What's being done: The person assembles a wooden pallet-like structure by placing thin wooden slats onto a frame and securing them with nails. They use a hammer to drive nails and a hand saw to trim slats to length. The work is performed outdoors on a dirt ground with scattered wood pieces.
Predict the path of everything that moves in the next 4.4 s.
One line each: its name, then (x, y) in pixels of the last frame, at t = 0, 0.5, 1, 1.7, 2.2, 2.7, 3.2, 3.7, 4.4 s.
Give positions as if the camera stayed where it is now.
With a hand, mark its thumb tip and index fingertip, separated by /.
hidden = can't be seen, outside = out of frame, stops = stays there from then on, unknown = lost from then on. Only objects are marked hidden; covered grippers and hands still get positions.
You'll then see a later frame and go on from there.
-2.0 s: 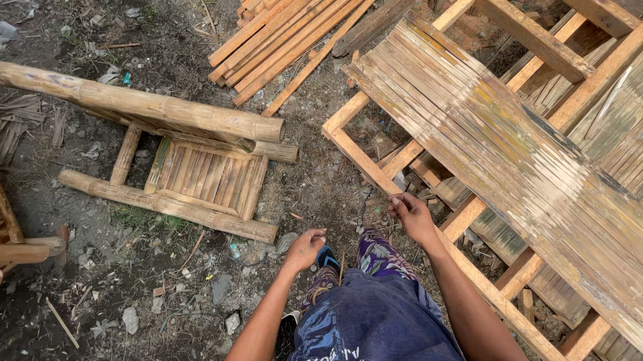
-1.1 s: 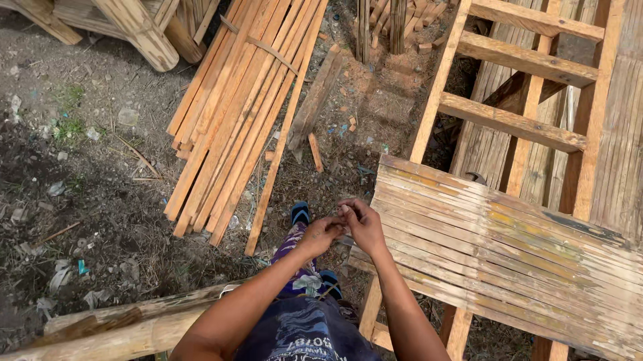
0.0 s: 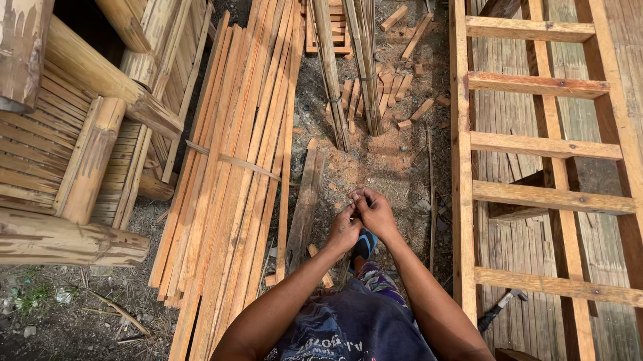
tied bundle of long bamboo slats: (364, 60) (364, 60) (364, 60) outside outside outside outside outside outside
left hand: (361, 220)/(365, 206) (363, 93)/(370, 88) outside outside outside (438, 3)/outside (453, 4)/outside outside outside
right hand: (357, 196)/(352, 196) (364, 72)/(360, 72) outside outside outside outside outside outside outside

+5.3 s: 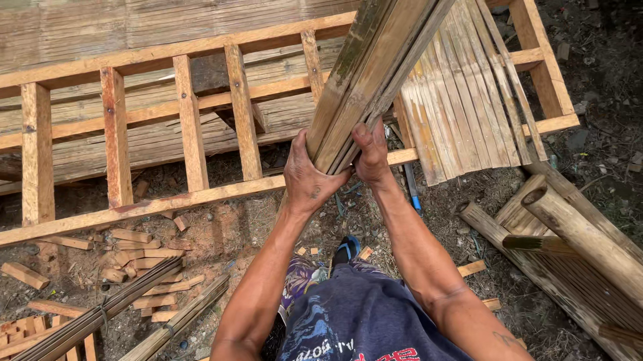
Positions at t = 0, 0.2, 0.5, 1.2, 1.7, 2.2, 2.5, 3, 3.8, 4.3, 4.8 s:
tied bundle of long bamboo slats: (344, 125) (359, 125) (375, 127) (394, 125) (362, 120) (356, 117) (386, 112) (436, 106) (403, 87) (395, 68) (405, 84)
left hand: (350, 166)/(307, 126) (366, 163)/(331, 118) (392, 157)/(359, 113) (437, 137)/(391, 108) (402, 131)/(355, 110) (388, 122)/(347, 100) (432, 105)/(394, 69) (512, 92)/(505, 36) (470, 103)/(463, 95) (451, 60)/(439, 55) (420, 43)/(379, 47)
right hand: (359, 131)/(359, 99) (382, 120)/(380, 93) (409, 111)/(403, 90) (440, 86)/(411, 89) (389, 89)/(369, 97) (382, 79)/(364, 86) (434, 58)/(412, 59) (540, 49)/(506, 45) (481, 55)/(453, 54) (502, 74)/(520, 11) (477, 141)/(496, 90)

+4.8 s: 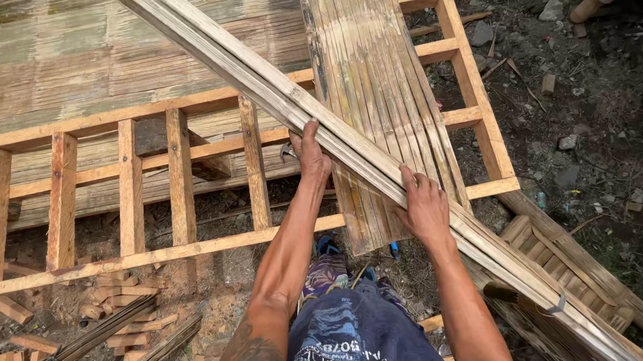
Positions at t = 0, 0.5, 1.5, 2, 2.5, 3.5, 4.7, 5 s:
tied bundle of long bamboo slats: (337, 140) (314, 56) (250, 125) (257, 164) (257, 164) (257, 164) (257, 164) hidden
claw hammer with black grip: (289, 152) (289, 152) (289, 152) (289, 152) (298, 156) (509, 246) (528, 56) (539, 62)
left hand: (322, 116)/(295, 113) outside (266, 191)/(266, 179) (313, 310)/(327, 307) (307, 212)/(307, 203) (459, 277)/(461, 272) (493, 155)/(488, 158) (538, 209)/(540, 210)
right hand: (391, 209)/(404, 161) (312, 119)/(346, 80) (272, 206)/(272, 200) (311, 195)/(311, 194) (316, 161)/(328, 158) (452, 284)/(457, 272) (493, 100)/(484, 99) (508, 99)/(495, 101)

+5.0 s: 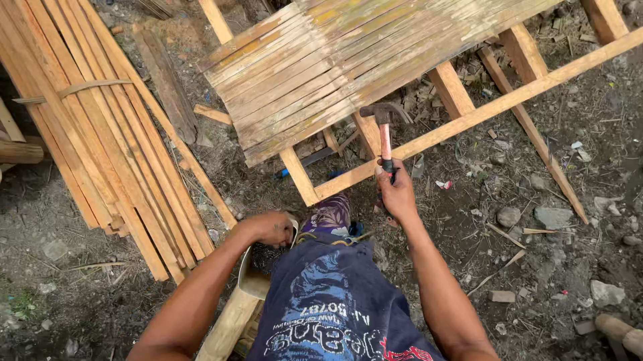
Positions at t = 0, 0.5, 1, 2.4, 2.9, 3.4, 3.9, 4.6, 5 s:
claw hammer with black grip: (386, 142) (391, 104) (432, 99) (500, 42) (510, 27) (499, 24) (504, 14) (485, 41) (480, 59)
left hand: (283, 235)/(285, 240) (318, 219)/(318, 219) (419, 190)/(417, 191) (442, 53)/(438, 47) (438, 55)/(434, 50) (398, 72)/(392, 83) (395, 72)/(393, 82) (409, 72)/(405, 77) (469, 166)/(466, 166)
right hand: (377, 166)/(380, 162) (391, 137)/(394, 132) (434, 123)/(433, 118) (502, 68)/(501, 62) (511, 60)/(513, 59) (505, 57)/(507, 53) (509, 51)/(509, 49) (487, 68)/(493, 67) (483, 81)/(487, 82)

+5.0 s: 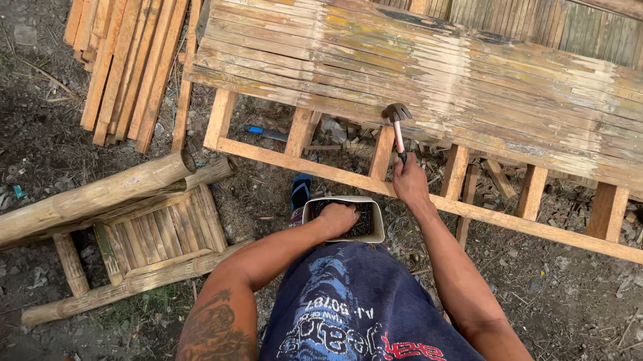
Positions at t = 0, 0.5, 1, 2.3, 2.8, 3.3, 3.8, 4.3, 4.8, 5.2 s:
claw hammer with black grip: (399, 134) (348, 130) (331, 125) (327, 110) (324, 115) (331, 114) (326, 114) (324, 92) (315, 108) (286, 107)
left hand: (351, 218)/(351, 218) (312, 206)/(318, 197) (300, 94)/(306, 88) (307, 92)/(308, 86) (305, 94)/(305, 90) (290, 93)/(288, 102) (293, 93)/(288, 101) (295, 94)/(291, 106) (292, 126)/(290, 135) (277, 187)/(282, 185)
right hand: (397, 157)/(403, 162) (349, 151)/(356, 154) (328, 146)/(336, 151) (325, 135)/(331, 139) (318, 128)/(325, 127) (329, 137)/(335, 143) (328, 127)/(336, 122) (322, 123)/(326, 127) (313, 131)/(321, 135) (286, 129)/(295, 134)

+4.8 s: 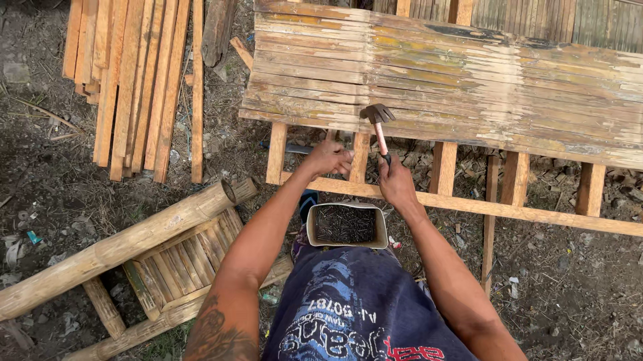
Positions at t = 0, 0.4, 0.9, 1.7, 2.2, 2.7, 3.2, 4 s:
claw hammer with black grip: (380, 134) (354, 137) (329, 137) (296, 117) (289, 124) (292, 99) (293, 115) (398, 158)
left hand: (353, 153)/(348, 161) (337, 213)/(339, 211) (320, 194)/(329, 188) (279, 111)/(279, 106) (277, 111)/(278, 105) (264, 106)/(272, 87) (266, 106)/(271, 85) (344, 219)/(342, 216)
right hand: (382, 158)/(387, 160) (357, 160)/(363, 163) (332, 160)/(339, 163) (300, 144)/(308, 140) (300, 142)/(309, 143) (301, 127)/(310, 127) (295, 136)/(300, 128) (393, 183)/(396, 190)

